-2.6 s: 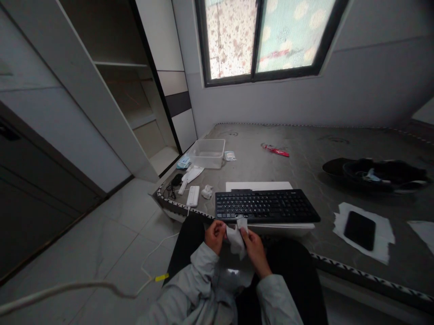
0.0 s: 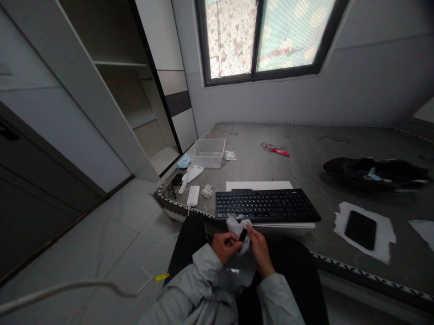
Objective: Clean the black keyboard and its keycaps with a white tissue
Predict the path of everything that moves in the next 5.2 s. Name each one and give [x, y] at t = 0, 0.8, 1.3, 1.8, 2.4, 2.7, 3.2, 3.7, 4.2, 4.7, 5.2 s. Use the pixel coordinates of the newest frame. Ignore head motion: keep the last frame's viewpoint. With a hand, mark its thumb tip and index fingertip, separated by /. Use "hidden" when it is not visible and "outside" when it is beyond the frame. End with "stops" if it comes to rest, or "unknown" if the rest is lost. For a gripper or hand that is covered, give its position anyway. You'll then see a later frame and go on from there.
white tissue: [237, 229] [237, 229] [237, 231] [233, 238] [225, 255] [223, 258] [223, 256] [223, 254] stops
black spacebar keycap: [242, 237] [239, 235] [238, 236] [240, 244] [229, 266] hidden hidden hidden [227, 262] [225, 265] [225, 265]
left hand: [241, 243]/[240, 244] [238, 240]/[237, 241] [238, 239]/[236, 239] [213, 215]/[223, 228] [200, 208]/[205, 209] [198, 208]/[202, 210] [200, 208]/[204, 209] [198, 207]/[204, 209] stops
right hand: [246, 227]/[242, 234] [243, 229]/[236, 228] [243, 229]/[237, 231] [242, 230]/[235, 229] [223, 252]/[222, 259] [218, 259]/[218, 265] [220, 255]/[219, 260] [220, 253]/[220, 258] [221, 250]/[220, 255] [218, 254]/[217, 259] [218, 254]/[217, 260]

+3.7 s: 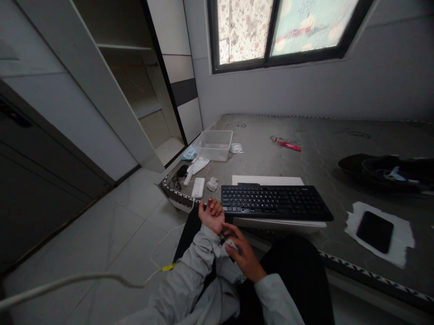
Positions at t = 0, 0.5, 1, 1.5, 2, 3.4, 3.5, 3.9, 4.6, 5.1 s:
white tissue: [229, 247] [229, 245] [228, 247] [228, 246] [227, 246] [225, 246] [226, 243] [226, 243] [227, 243] [240, 229]
black spacebar keycap: hidden [232, 255] [230, 258] [230, 258] [230, 259] hidden hidden hidden hidden [245, 237]
left hand: [204, 199]/[209, 202] [203, 199]/[209, 202] [201, 199]/[208, 202] [201, 200]/[208, 204] [203, 201]/[208, 204] [205, 201]/[210, 207] [206, 201]/[211, 207] [207, 202]/[213, 209] [211, 205]/[218, 215] [217, 210]/[224, 221]
right hand: [226, 246]/[225, 251] [227, 243]/[225, 248] [223, 247]/[222, 252] [224, 248]/[222, 252] [224, 246]/[222, 251] [222, 247]/[216, 246] [223, 244]/[216, 244] [226, 243]/[217, 243] [226, 245]/[218, 246] [245, 226]/[240, 225]

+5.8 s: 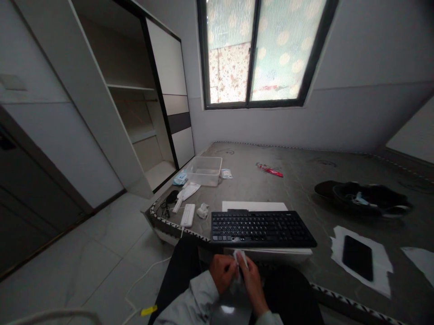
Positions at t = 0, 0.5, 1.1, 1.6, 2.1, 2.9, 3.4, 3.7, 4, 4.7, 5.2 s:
white tissue: [238, 266] [238, 264] [244, 261] [243, 257] [246, 259] [239, 264] [236, 267] [235, 268] stops
black spacebar keycap: [236, 272] [236, 273] [244, 277] [245, 275] [247, 273] [242, 271] [237, 260] [236, 260] [234, 256] [228, 252] [228, 251]
left hand: [236, 261]/[237, 279] [234, 254]/[233, 257] [244, 274]/[244, 272] [239, 264]/[239, 272] [242, 271]/[241, 279] [233, 251]/[235, 256] [235, 250]/[236, 252] [230, 246]/[231, 250] [230, 246]/[230, 251] [221, 238]/[223, 243] [220, 237]/[222, 243]
right hand: [238, 254]/[234, 260] [238, 255]/[233, 255] [243, 254]/[239, 263] [242, 254]/[239, 256] [249, 253]/[243, 256] [242, 254]/[238, 256] [236, 256]/[232, 252] [238, 254]/[234, 253] [235, 256]/[232, 252] stops

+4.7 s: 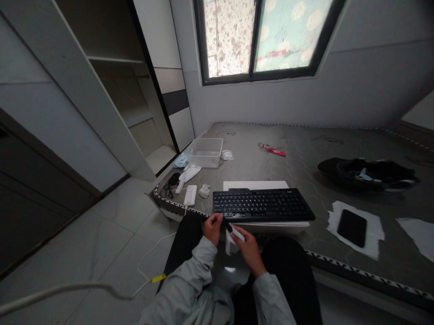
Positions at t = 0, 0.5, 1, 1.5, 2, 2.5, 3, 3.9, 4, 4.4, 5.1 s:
white tissue: [232, 241] [233, 241] [238, 237] [242, 236] [242, 239] [238, 245] [247, 243] [251, 236] stops
black spacebar keycap: [229, 227] [228, 226] [230, 224] [233, 225] [229, 230] [230, 230] [242, 224] [244, 216] stops
left hand: [222, 215]/[224, 219] [221, 214]/[222, 219] [221, 214]/[222, 218] [223, 215]/[224, 219] [224, 216]/[227, 216] [234, 225]/[231, 217] [235, 226]/[235, 224] [235, 221]/[237, 216] [235, 219]/[238, 215] stops
right hand: [232, 233]/[230, 226] [233, 233]/[232, 224] [239, 231]/[239, 223] [249, 227]/[247, 222] [244, 228]/[242, 226] [237, 229]/[235, 227] [252, 226]/[251, 225] [255, 219]/[255, 216] [255, 218]/[255, 214] stops

